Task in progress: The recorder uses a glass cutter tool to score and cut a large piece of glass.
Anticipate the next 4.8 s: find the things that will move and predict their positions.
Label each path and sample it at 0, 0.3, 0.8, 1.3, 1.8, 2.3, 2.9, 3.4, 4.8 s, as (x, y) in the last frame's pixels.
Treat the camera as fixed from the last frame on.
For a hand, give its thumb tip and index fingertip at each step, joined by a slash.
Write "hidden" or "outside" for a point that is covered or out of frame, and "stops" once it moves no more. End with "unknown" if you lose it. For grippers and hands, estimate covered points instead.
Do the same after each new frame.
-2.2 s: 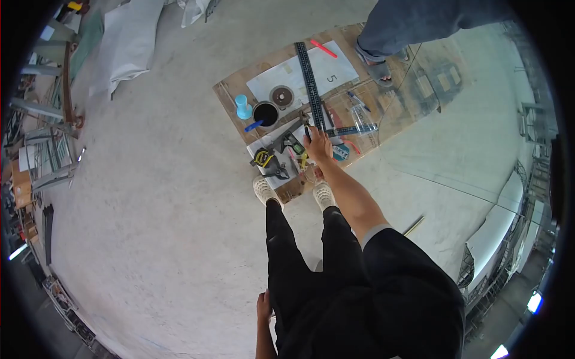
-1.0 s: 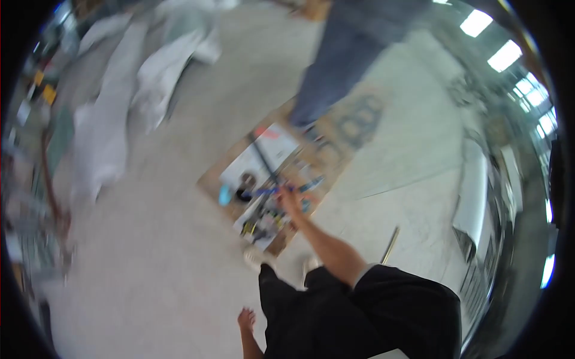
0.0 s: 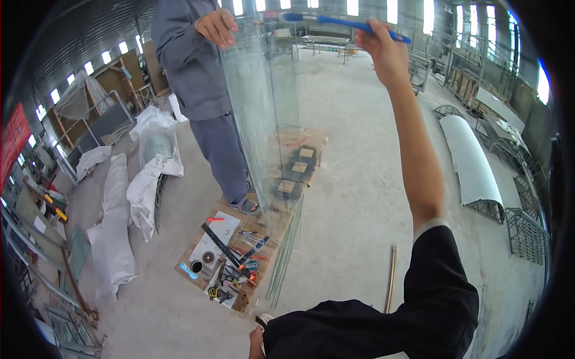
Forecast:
blue-handled paintbrush: (346, 23) (335, 19) (330, 83) (334, 27) (327, 82) (325, 156) (325, 182) (319, 221) (360, 107)
left hand: (258, 321)/(262, 325) (261, 323)/(264, 327) (259, 329)/(265, 334) (272, 334)/(264, 335) (264, 333)/(269, 340) (263, 338)/(266, 343) (277, 343)/(276, 350) outside (274, 327)/(276, 336)
right hand: (372, 23)/(367, 24) (358, 19)/(353, 20) (348, 80)/(344, 82) (354, 22)/(350, 25) (347, 80)/(342, 80) (341, 150)/(337, 149) (339, 182)/(337, 180) (326, 220)/(325, 219) (387, 106)/(380, 106)

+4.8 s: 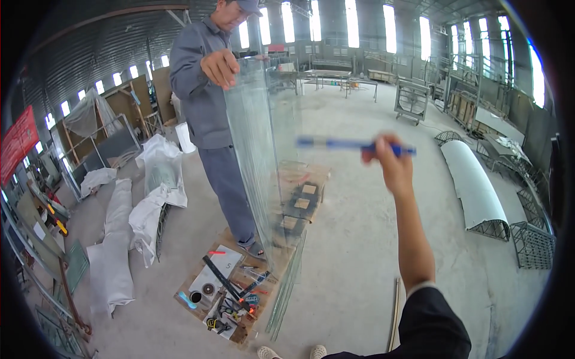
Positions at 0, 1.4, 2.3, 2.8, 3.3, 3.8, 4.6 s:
blue-handled paintbrush: (355, 145) (205, 290) (193, 286) stops
dark metal glass cutter with ball end: hidden hidden (243, 295) (235, 319) (328, 317) (362, 333) (321, 333)
left hand: (272, 358)/outside outside outside (220, 349)/(225, 352) (289, 317)/(291, 318) (322, 329)/(322, 326) (292, 324)/(292, 323)
right hand: (379, 143)/(374, 143) (200, 288)/(203, 290) (241, 296)/(241, 294) (232, 322)/(236, 322) (305, 318)/(311, 316) (341, 334)/(344, 330) (301, 329)/(300, 325)

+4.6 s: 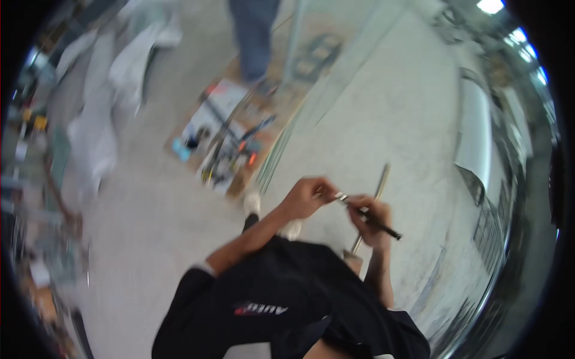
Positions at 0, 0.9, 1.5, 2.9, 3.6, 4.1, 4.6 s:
left hand: (332, 197)/(333, 196) (244, 162)/(246, 170) (227, 186)/(228, 194) (243, 180)/(243, 191) (244, 177)/(245, 187) (246, 170)/(249, 177) (243, 175)/(245, 181)

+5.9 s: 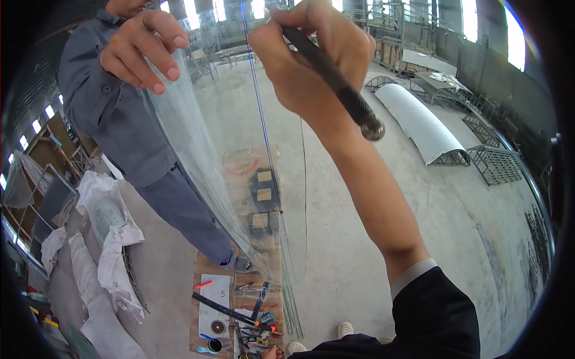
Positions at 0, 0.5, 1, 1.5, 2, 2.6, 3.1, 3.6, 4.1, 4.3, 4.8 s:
dark metal glass cutter with ball end: (324, 69) (322, 120) (321, 169) (317, 206) (312, 234) (312, 251) (312, 263) (310, 270) (310, 279) stops
left hand: (278, 336)/(285, 344) (286, 343)/(289, 350) (287, 358)/outside outside outside outside outside outside outside outside outside
right hand: (275, 17)/(295, 20) (280, 76)/(295, 77) (290, 125)/(302, 130) (295, 171)/(304, 177) (295, 207)/(303, 215) (297, 231)/(304, 237) (302, 246)/(308, 250) (299, 258)/(306, 262) (306, 267)/(310, 273) (305, 269)/(309, 275) (304, 275)/(308, 279)

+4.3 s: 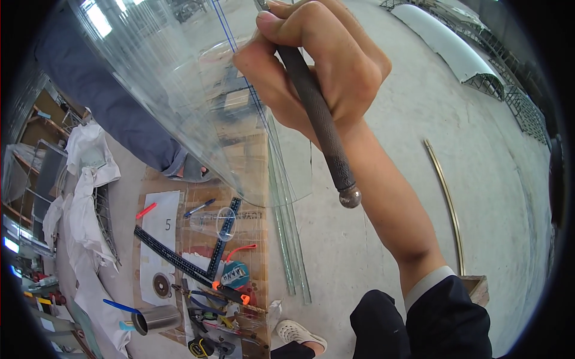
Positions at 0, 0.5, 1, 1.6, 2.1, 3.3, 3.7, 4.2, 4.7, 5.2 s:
dark metal glass cutter with ball end: (311, 96) (317, 159) (318, 183) (311, 197) (312, 208) (310, 216) (340, 248) (364, 248) (388, 240) (354, 170)
left hand: outside outside outside outside outside outside outside outside outside/(346, 358) (360, 313)/(343, 299)
right hand: (280, 7)/(308, 27) (295, 100)/(317, 125) (300, 146)/(315, 158) (287, 177)/(303, 180) (294, 195)/(306, 195) (302, 203)/(308, 205) (336, 259)/(337, 255) (374, 258)/(374, 255) (387, 235)/(388, 236) (370, 159)/(364, 160)

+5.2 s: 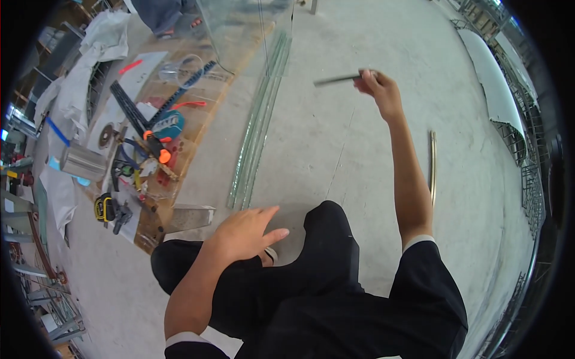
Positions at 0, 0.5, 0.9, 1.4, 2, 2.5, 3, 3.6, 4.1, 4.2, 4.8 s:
dark metal glass cutter with ball end: (345, 78) (309, 63) (310, 63) (310, 60) (312, 52) (312, 52) (311, 52) (313, 51) (313, 46) stops
left hand: (284, 235)/(273, 210) (278, 236)/(266, 213) stops
right hand: (366, 72)/(360, 76) (334, 53)/(324, 56) (333, 53)/(324, 55) (336, 49)/(326, 52) (338, 46)/(327, 49) (338, 46)/(328, 48) (340, 45)/(329, 47) (341, 43)/(331, 45) (343, 40)/(332, 42) (344, 39)/(333, 40) (347, 39)/(336, 40)

